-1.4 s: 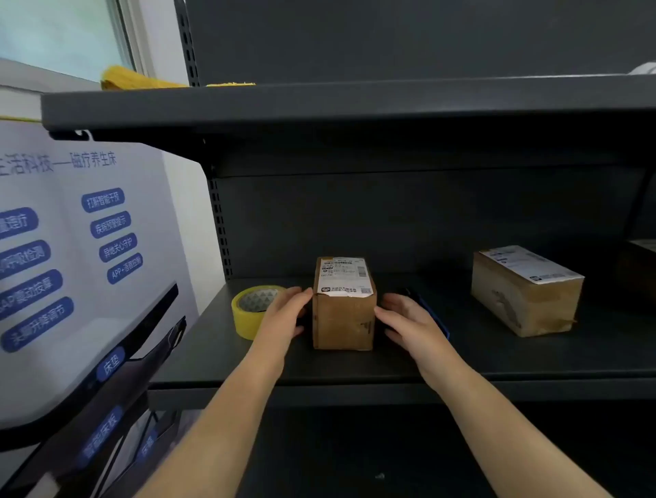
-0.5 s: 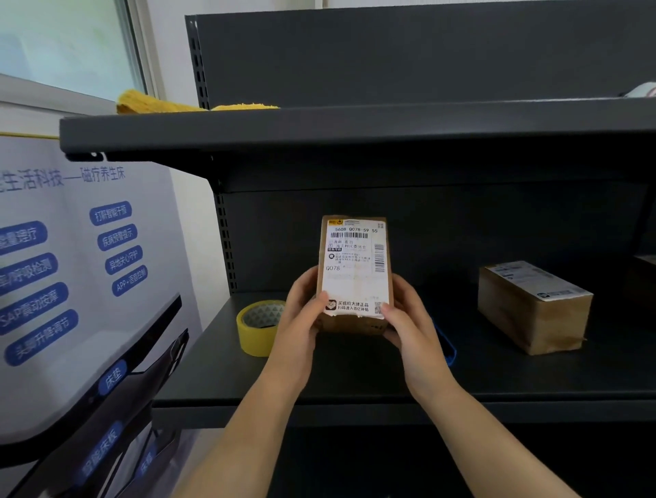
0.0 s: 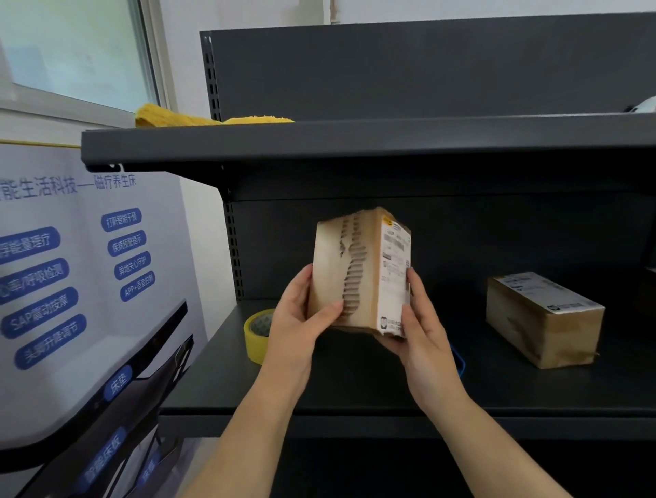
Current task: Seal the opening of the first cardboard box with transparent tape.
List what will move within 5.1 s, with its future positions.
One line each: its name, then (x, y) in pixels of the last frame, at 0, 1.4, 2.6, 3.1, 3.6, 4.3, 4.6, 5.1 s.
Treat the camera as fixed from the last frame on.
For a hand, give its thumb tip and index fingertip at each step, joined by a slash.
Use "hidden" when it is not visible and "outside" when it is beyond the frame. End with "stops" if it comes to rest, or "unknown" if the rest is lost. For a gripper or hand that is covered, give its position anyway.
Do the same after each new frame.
cardboard box with white label: (362, 272) (348, 298) stops
yellowish roll of transparent tape: (259, 335) (274, 328) (345, 302) (351, 326) (360, 345) (374, 360) (373, 361) (369, 361)
left hand: (343, 306)/(318, 262) (305, 338)/(290, 324) (383, 322)/(366, 313) (372, 339)/(362, 329) (397, 347)/(389, 339) (387, 335)/(388, 328) (386, 338)/(387, 326) (381, 336)/(386, 327)
right hand: (399, 305)/(407, 267) (410, 296)/(410, 287) (386, 263)/(381, 247) (384, 242)/(377, 238) (366, 244)/(363, 252) (360, 273)/(360, 273) (362, 286)/(365, 286) (361, 286)/(364, 282)

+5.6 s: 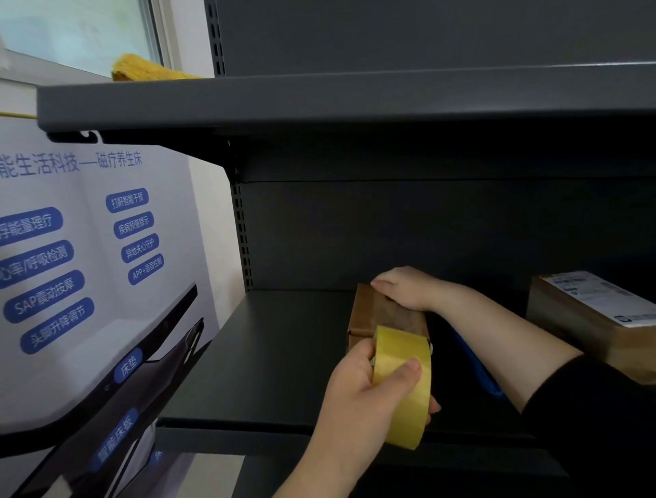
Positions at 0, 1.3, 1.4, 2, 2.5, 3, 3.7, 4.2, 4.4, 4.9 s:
cardboard box with white label: (387, 318) (387, 318) (387, 318) (380, 345) (358, 378) (358, 371) (387, 336) (384, 312) (378, 308) (368, 313)
yellowish roll of transparent tape: (402, 385) (389, 384) (388, 384) (357, 412) (345, 455) (338, 451) (367, 412) (376, 362) (370, 361) (365, 391)
left hand: (419, 356)/(424, 343) (404, 356)/(407, 347) (402, 354)/(406, 347) (377, 384)/(380, 372) (366, 427)/(365, 411) (376, 462)/(361, 398) (390, 383)/(379, 361) (392, 324)/(394, 333) (392, 343)/(394, 339) (391, 360)/(392, 367)
right hand: (368, 281)/(369, 296) (398, 302)/(365, 313) (395, 293)/(372, 295) (396, 438)/(369, 332) (373, 456)/(361, 335) (382, 438)/(369, 329) (385, 364)/(386, 272) (392, 289)/(392, 268) (393, 281)/(386, 271) (387, 247)/(370, 274)

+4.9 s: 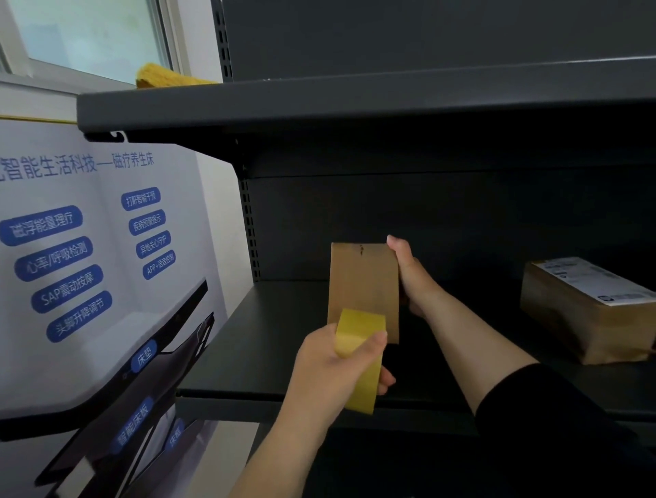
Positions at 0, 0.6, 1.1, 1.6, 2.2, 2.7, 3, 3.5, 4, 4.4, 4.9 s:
cardboard box with white label: (364, 293) (363, 310) (352, 315) (342, 333) (359, 318) (341, 285) (344, 279) (350, 284) (346, 300) (333, 279) (333, 279)
yellowish roll of transparent tape: (360, 359) (350, 367) (338, 376) (313, 399) (324, 319) (341, 335) (338, 321) (338, 350) (346, 354) (339, 352) (343, 342)
left hand: (383, 332)/(384, 338) (371, 318)/(375, 343) (365, 342)/(364, 354) (341, 369)/(350, 371) (338, 285)/(347, 299) (357, 295)/(363, 308) (358, 293)/(364, 296) (360, 313)/(367, 325) (364, 306)/(367, 328) (355, 308)/(333, 292) (364, 301)/(352, 279)
right hand: (385, 235)/(370, 262) (389, 264)/(399, 272) (387, 412)/(364, 305) (363, 421)/(359, 324) (364, 352)/(364, 275) (369, 278)/(372, 261) (369, 269)/(370, 259) (382, 236)/(371, 263) (376, 260)/(388, 273) (344, 283)/(361, 265) (345, 267)/(354, 259)

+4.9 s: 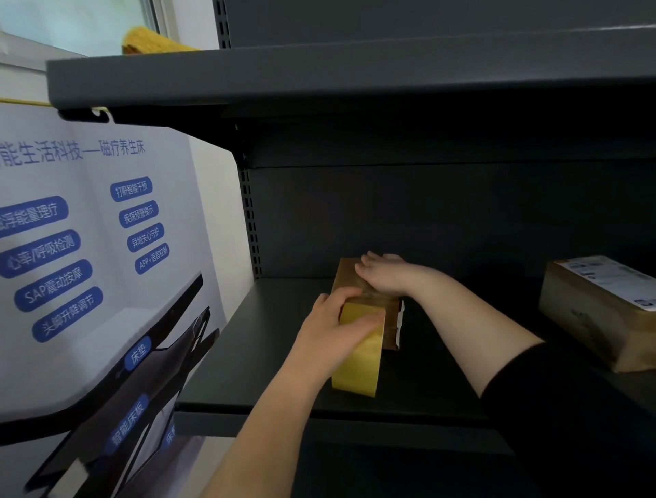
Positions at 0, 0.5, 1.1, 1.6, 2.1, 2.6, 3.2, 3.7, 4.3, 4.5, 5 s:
yellowish roll of transparent tape: (359, 349) (360, 344) (374, 357) (381, 361) (382, 363) (381, 362) (383, 363) (373, 373) (350, 338) (424, 338) (490, 357)
blue utility knife: (499, 340) (499, 340) (499, 340) (499, 340) (466, 290) (425, 319) (476, 336) (545, 339) (545, 339) (494, 329) outside
left hand: (382, 305)/(367, 280) (382, 311)/(375, 293) (391, 337)/(390, 296) (393, 320)/(379, 281) (393, 320)/(376, 280) (393, 317)/(377, 281) (396, 321)/(377, 279) (387, 328)/(372, 280) (372, 315)/(360, 228) (465, 311)/(423, 248) (526, 327)/(487, 296)
right hand: (356, 265)/(363, 256) (355, 258)/(359, 248) (354, 259)/(356, 250) (436, 272)/(454, 277) (461, 301)/(449, 290) (426, 321)/(416, 308) (449, 316)/(437, 290) (354, 294)/(349, 262) (382, 290)/(399, 234) (493, 342)/(485, 318) outside

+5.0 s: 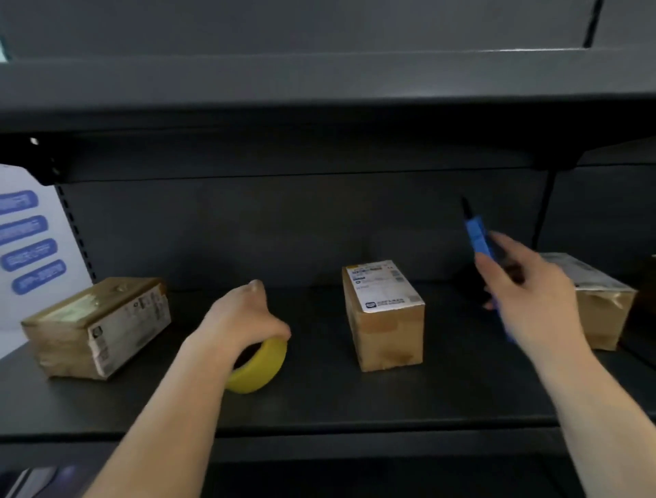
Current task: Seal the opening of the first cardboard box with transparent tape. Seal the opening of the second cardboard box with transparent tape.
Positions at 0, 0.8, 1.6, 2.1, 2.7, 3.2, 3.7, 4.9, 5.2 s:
cardboard box with white label: (383, 314) (383, 314) (380, 306) (387, 267) (376, 255) (374, 319) (355, 310) stops
yellowish roll of transparent tape: (256, 365) (256, 344) (256, 338) (256, 338) (256, 338) (256, 338) (257, 328) (401, 304) (407, 331)
blue utility knife: (484, 257) (458, 321) (486, 334) stops
left hand: (290, 333)/(266, 305) (292, 332)/(290, 324) (369, 294)/(354, 287) (351, 304)/(350, 273) (360, 298)/(317, 247) (358, 297)/(342, 285) (300, 331)/(278, 322) (446, 350)/(422, 299) (431, 326)/(417, 305)
right hand: (478, 250)/(487, 223) (454, 326)/(461, 302) (389, 299)/(394, 282) (383, 347)/(413, 272) (422, 298)/(403, 270) (426, 323)/(408, 322) (410, 297)/(412, 274) (380, 228)/(377, 243) (384, 208)/(383, 217)

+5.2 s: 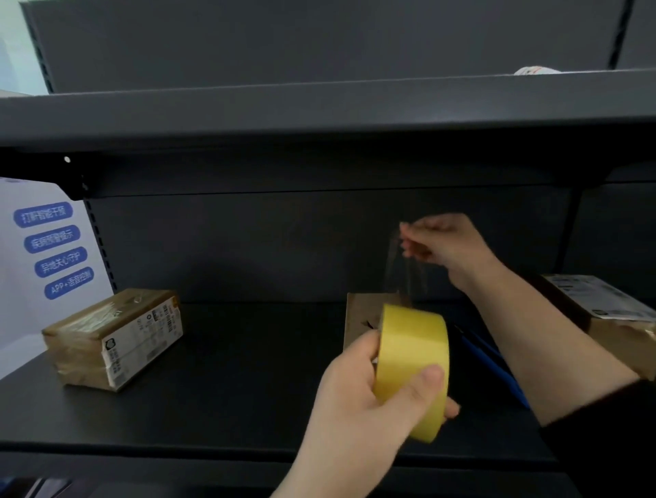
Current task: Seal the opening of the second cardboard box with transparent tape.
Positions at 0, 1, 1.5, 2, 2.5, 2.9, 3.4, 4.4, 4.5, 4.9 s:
cardboard box with white label: (367, 318) (367, 318) (367, 318) (367, 318) (367, 318) (367, 318) (367, 318) (375, 358) (381, 347) (383, 309)
yellowish roll of transparent tape: (412, 370) (372, 419) (362, 416) (365, 415) (356, 402) (355, 402) (342, 417) (336, 407) (336, 388) (367, 360)
left hand: (440, 361)/(427, 334) (385, 390)/(389, 374) (379, 382)/(387, 379) (376, 378)/(383, 375) (367, 365)/(374, 368) (366, 366)/(374, 370) (362, 385)/(370, 382) (354, 355)/(380, 363) (360, 336)/(380, 355) (383, 333)/(388, 333)
right hand: (396, 226)/(396, 236) (366, 297)/(377, 298) (370, 342)/(344, 346) (368, 290)/(348, 292) (373, 331)/(337, 336) (367, 278)/(353, 283) (393, 398)/(377, 318) (394, 408)/(383, 305) (394, 390)/(383, 294) (399, 313)/(395, 267)

